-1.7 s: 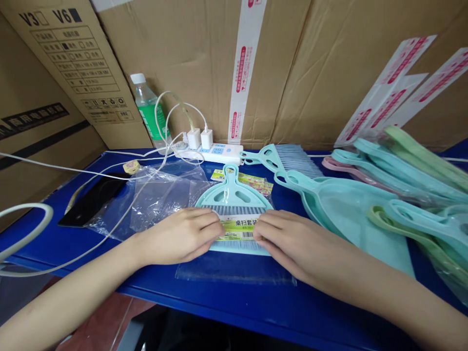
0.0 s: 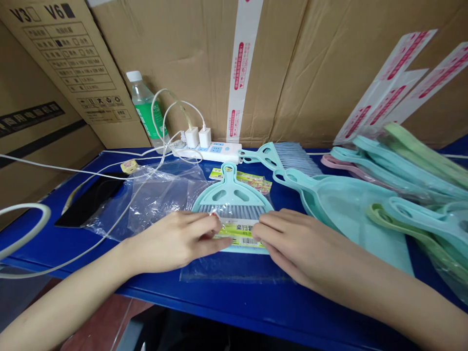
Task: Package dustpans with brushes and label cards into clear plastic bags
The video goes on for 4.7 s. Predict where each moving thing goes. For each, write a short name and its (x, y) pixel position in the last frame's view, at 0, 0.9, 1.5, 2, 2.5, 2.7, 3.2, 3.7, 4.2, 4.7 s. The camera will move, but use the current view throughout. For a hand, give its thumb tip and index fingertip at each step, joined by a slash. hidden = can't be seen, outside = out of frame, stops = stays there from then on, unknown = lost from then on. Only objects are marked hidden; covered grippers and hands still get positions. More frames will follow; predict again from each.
left hand: (219, 243)/(228, 242) (214, 234)/(214, 241) (201, 240)/(206, 254) (194, 247)/(199, 256) (182, 250)/(197, 256) (196, 265)/(194, 261) (196, 230)/(185, 242) (203, 226)/(201, 234) (202, 217)/(198, 227) (202, 215)/(203, 221)
right hand: (268, 237)/(259, 251) (280, 244)/(259, 252) (278, 251)/(255, 255) (290, 252)/(260, 261) (278, 257)/(281, 274) (276, 261)/(287, 278) (273, 267)/(270, 261) (271, 244)/(270, 261) (273, 229)/(275, 245) (273, 224)/(257, 233)

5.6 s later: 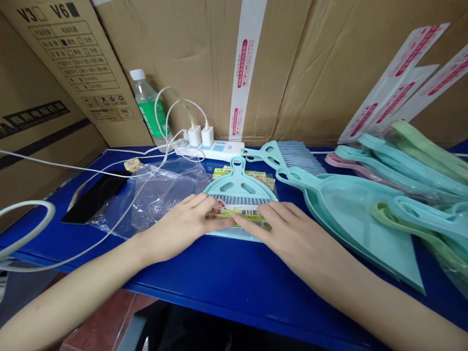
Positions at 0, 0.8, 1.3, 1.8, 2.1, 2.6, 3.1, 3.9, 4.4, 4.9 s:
bagged teal dustpan and brush set with label: (238, 202) (239, 204) (239, 204) (239, 204) (238, 193) (239, 195) (241, 201) (248, 197) (244, 198) (241, 182)
left hand: (209, 216)/(233, 221) (191, 212)/(208, 220) (192, 213)/(199, 223) (203, 213)/(197, 213) (201, 202)/(193, 200) (202, 203)/(193, 199) (213, 212)/(222, 204) (206, 218)/(208, 201) (208, 209)/(209, 194) (223, 221)/(204, 201)
right hand: (265, 223)/(238, 217) (295, 226)/(269, 230) (291, 230)/(280, 242) (271, 220)/(283, 230) (280, 205)/(279, 199) (258, 198)/(277, 168) (255, 213)/(269, 169) (277, 207)/(277, 166) (277, 214)/(275, 164) (278, 190)/(271, 170)

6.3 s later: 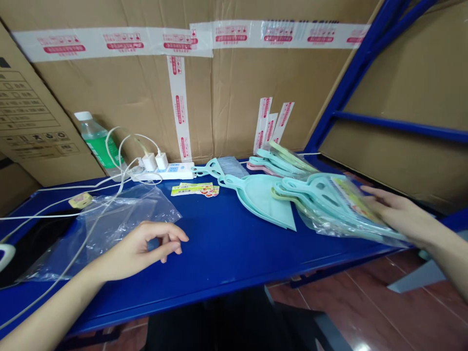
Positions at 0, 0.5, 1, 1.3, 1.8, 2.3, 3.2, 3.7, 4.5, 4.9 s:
teal dustpan: (265, 197) (265, 197) (265, 197) (262, 192) (265, 193) (230, 199) (205, 240) stops
teal hand brush with blue bristles: (225, 166) (225, 166) (225, 166) (225, 166) (225, 166) (225, 166) (225, 166) (225, 166) (220, 167) (210, 153)
left hand: (178, 245)/(187, 246) (179, 246)/(186, 247) (178, 244)/(186, 245) (179, 243)/(186, 245) (178, 243)/(185, 247) (171, 225)/(167, 192) (171, 237)/(168, 233) (169, 239)/(167, 234) (165, 249)/(164, 238) (166, 250)/(162, 240)

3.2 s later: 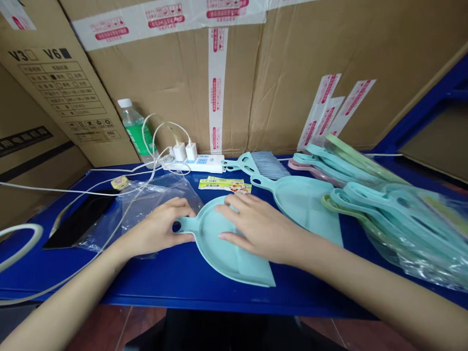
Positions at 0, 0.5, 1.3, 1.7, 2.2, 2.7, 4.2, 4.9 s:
teal dustpan: (233, 242) (234, 243) (227, 243) (227, 245) (225, 257) (227, 256) (230, 250) (232, 250)
teal hand brush with blue bristles: (260, 164) (260, 164) (255, 161) (247, 144) (239, 219) (224, 232) (227, 245) (230, 247)
left hand: (197, 233)/(194, 228) (195, 234)/(193, 228) (190, 244)/(190, 232) (191, 245)/(188, 234) (195, 240)/(194, 202) (188, 252)/(191, 231) (191, 229)/(195, 232) (195, 228)/(199, 234)
right hand: (216, 241)/(214, 220) (224, 263)/(213, 217) (238, 174)/(239, 168) (234, 159)/(237, 166) (214, 238)/(238, 244) (205, 262)/(226, 264) (212, 260)/(201, 218) (217, 266)/(209, 213)

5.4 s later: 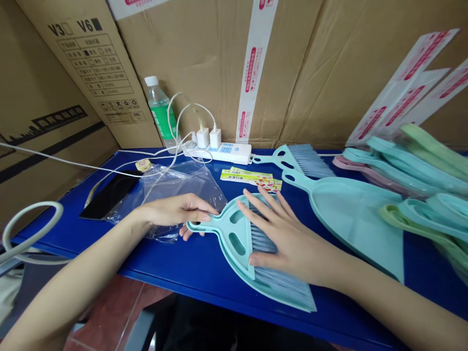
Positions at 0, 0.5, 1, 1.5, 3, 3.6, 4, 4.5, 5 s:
teal dustpan: (259, 252) (259, 252) (257, 251) (256, 250) (243, 249) stops
teal hand brush with blue bristles: (255, 247) (254, 247) (253, 246) (253, 244) (240, 244) stops
yellow-green label card: (253, 175) (253, 175) (253, 175) (253, 175) (249, 167) (262, 220) (270, 240) (262, 251) (262, 247)
left hand: (219, 223)/(218, 230) (220, 222)/(216, 231) (216, 221)/(219, 228) (213, 220)/(216, 228) (199, 228)/(188, 234) (198, 224)/(203, 228) (200, 223)/(205, 229) stops
right hand: (238, 261)/(232, 204) (243, 261)/(233, 200) (247, 263)/(234, 207) (256, 237)/(246, 195) (254, 162)/(238, 155) (273, 218)/(247, 208) (274, 242)/(249, 216) (271, 253)/(246, 238) (259, 247)/(249, 206)

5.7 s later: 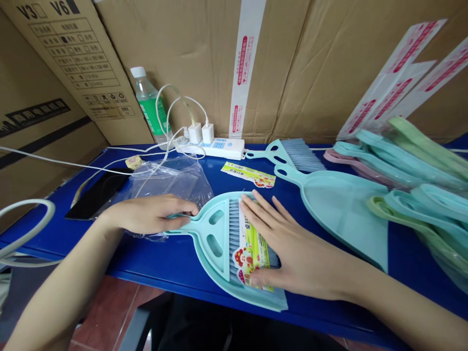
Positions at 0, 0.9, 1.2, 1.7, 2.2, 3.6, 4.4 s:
teal dustpan: (235, 250) (234, 249) (232, 246) (234, 243) (234, 243) (237, 242) (256, 201)
teal hand brush with blue bristles: (232, 244) (231, 243) (229, 239) (231, 235) (231, 235) (234, 235) (251, 199)
yellow-green label card: (253, 245) (255, 245) (255, 245) (255, 245) (255, 245) (255, 245) (277, 199)
clear plastic bag: (165, 185) (165, 185) (165, 185) (165, 185) (165, 185) (165, 185) (164, 200)
left hand: (192, 221)/(196, 229) (191, 219)/(197, 226) (194, 211)/(200, 215) (183, 186)/(177, 197) (184, 188)/(175, 199) (202, 225)/(218, 195) (181, 175)/(181, 173)
right hand: (242, 281)/(234, 204) (252, 249)/(241, 192) (277, 194)/(273, 203) (277, 199)/(290, 216) (280, 207)/(291, 223) (271, 202)/(261, 170) (270, 190)/(261, 167)

